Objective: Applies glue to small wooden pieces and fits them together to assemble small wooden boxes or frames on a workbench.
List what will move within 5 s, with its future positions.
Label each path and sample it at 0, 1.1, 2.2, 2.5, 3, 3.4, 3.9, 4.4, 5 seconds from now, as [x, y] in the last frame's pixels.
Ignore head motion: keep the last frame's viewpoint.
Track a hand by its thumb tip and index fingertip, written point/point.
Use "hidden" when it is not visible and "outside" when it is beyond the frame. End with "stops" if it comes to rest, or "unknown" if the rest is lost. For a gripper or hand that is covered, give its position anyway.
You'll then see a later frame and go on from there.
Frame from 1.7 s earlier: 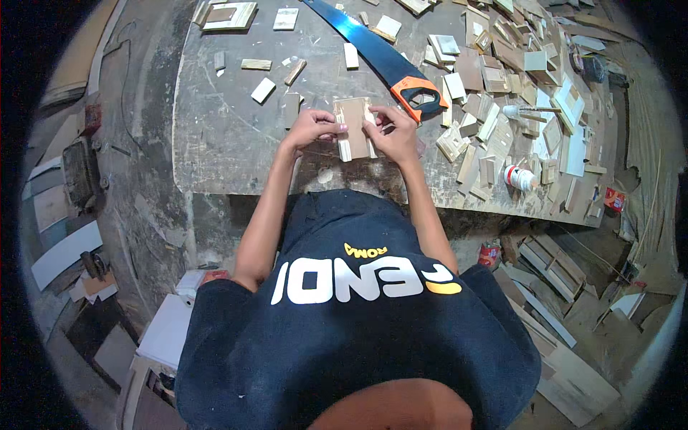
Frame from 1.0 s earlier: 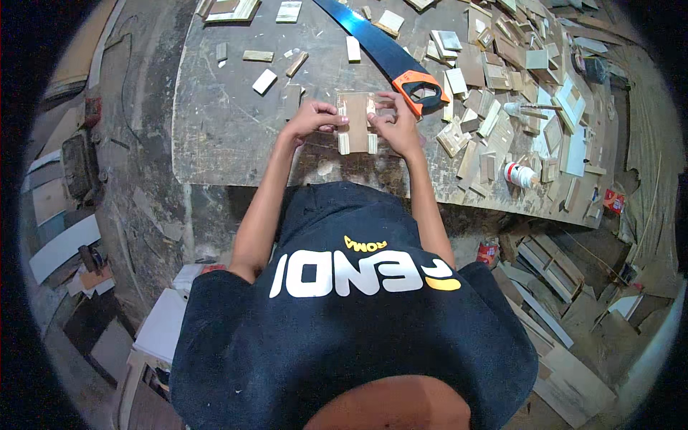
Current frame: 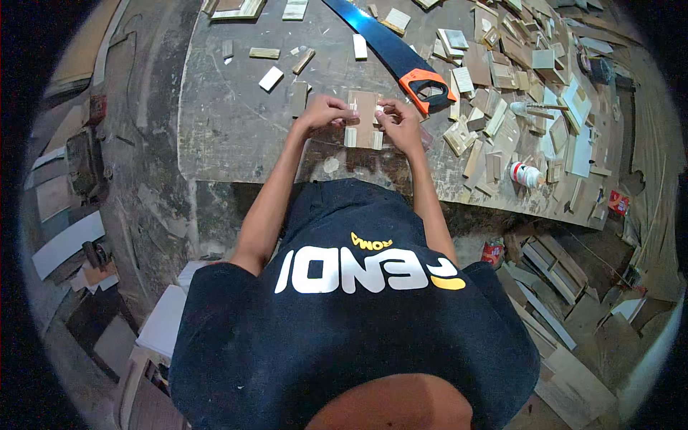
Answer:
small pale wooden block: [378, 112] [378, 111] [416, 158] [458, 158] [485, 159] [488, 159] [487, 159] [491, 160] [478, 138]
left hand: [356, 116]/[349, 119] [353, 114]/[344, 109] [411, 155]/[411, 152] [458, 162]/[458, 153] [480, 166]/[476, 162] [488, 156]/[479, 154] [486, 157]/[484, 157] [488, 160]/[488, 160] [478, 138]/[476, 135]
right hand: [380, 115]/[380, 106] [370, 115]/[382, 112] [425, 164]/[424, 157] [464, 167]/[462, 163] [493, 168]/[492, 167] [494, 156]/[490, 158] [495, 157]/[496, 153] [498, 159]/[500, 157] [495, 146]/[497, 143]

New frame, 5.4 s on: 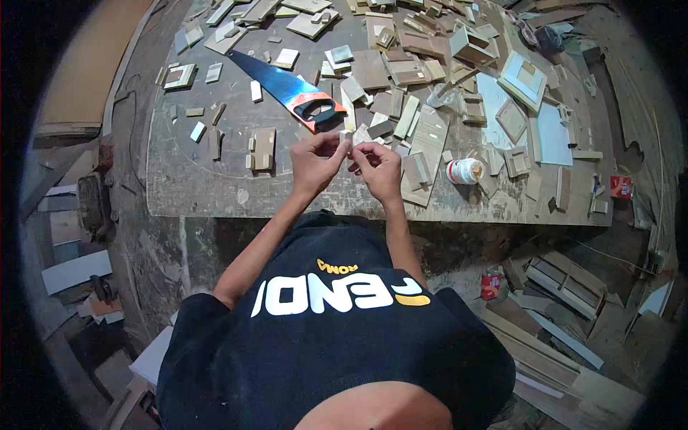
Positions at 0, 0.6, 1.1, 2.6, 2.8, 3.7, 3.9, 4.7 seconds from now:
small pale wooden block: [346, 142] [338, 158] [341, 138] [339, 120] [328, 103] [321, 108] [324, 107] [300, 124]
long wooden glue stick: hidden hidden hidden [458, 87] [454, 89] [455, 84] [460, 84] [446, 124]
left hand: [347, 144]/[344, 140] [335, 157]/[336, 157] [341, 141]/[338, 139] [330, 115]/[336, 112] [317, 96]/[339, 95] [305, 106]/[322, 88] [316, 118]/[327, 89] [291, 127]/[301, 98]
right hand: [354, 153]/[354, 151] [342, 165]/[343, 172] [346, 147]/[353, 154] [454, 87]/[468, 84] [460, 83]/[463, 83] [470, 81]/[473, 82] [478, 83]/[481, 83] [514, 144]/[508, 142]

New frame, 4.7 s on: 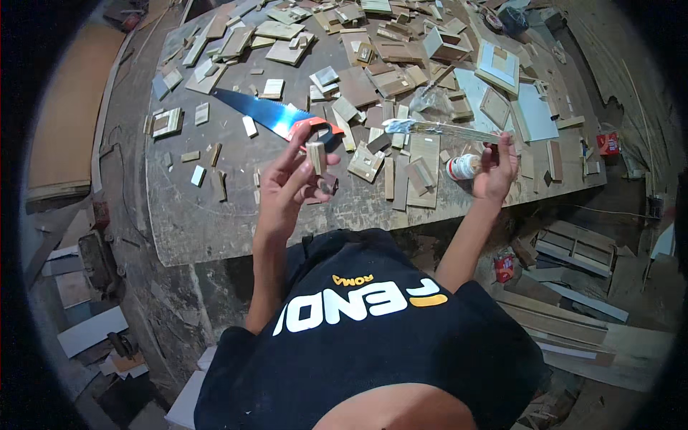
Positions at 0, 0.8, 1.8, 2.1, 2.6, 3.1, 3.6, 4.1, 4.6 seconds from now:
small pale wooden block: [316, 158] [181, 199] [156, 218] [157, 215] [153, 204] [153, 201] [147, 202] [146, 209] [145, 208]
long wooden glue stick: [443, 130] [334, 135] [234, 210] [232, 188] [234, 173] [223, 188] [222, 196] [221, 204] [231, 204]
left hand: [309, 163]/[310, 132] [172, 203]/[183, 179] [144, 224]/[160, 202] [145, 221]/[152, 191] [146, 212]/[154, 188] [143, 206]/[150, 182] [140, 208]/[149, 193] [140, 221]/[143, 200] [140, 218]/[142, 200]
right hand: [507, 136]/[501, 135] [386, 204]/[389, 191] [274, 244]/[271, 231] [271, 232]/[271, 223] [274, 217]/[274, 211] [263, 221]/[267, 217] [257, 231]/[261, 220] [259, 247]/[260, 239] [269, 248]/[268, 249]

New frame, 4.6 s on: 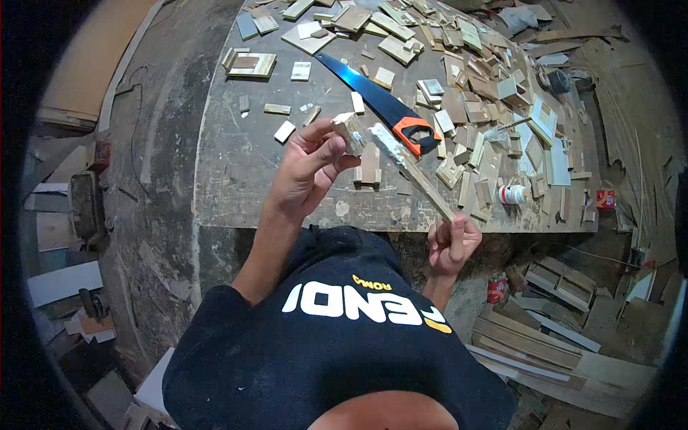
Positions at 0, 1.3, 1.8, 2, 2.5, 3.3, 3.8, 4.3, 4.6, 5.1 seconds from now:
small pale wooden block: [349, 133] [342, 147] [356, 158] [370, 160] [416, 171] [456, 179] [464, 173] [441, 158] [425, 144] [430, 134]
long wooden glue stick: [413, 171] [405, 185] [407, 190] [423, 197] [450, 199] [475, 199] [491, 203] [542, 155] [531, 141] [517, 133]
left hand: [333, 142]/[341, 122] [327, 156]/[337, 141] [345, 169]/[355, 143] [359, 172]/[369, 145] [405, 183]/[410, 155] [448, 187]/[453, 169] [456, 175]/[460, 163] [438, 158]/[438, 156] [422, 142]/[420, 140] [429, 133]/[426, 131]
right hand: [458, 219]/[446, 221] [462, 231]/[451, 226] [464, 227]/[452, 225] [473, 231]/[462, 230] [492, 230]/[484, 232] [513, 227]/[508, 229] [523, 224]/[517, 224] [553, 166]/[552, 168] [540, 144]/[541, 146] [519, 134]/[520, 133]

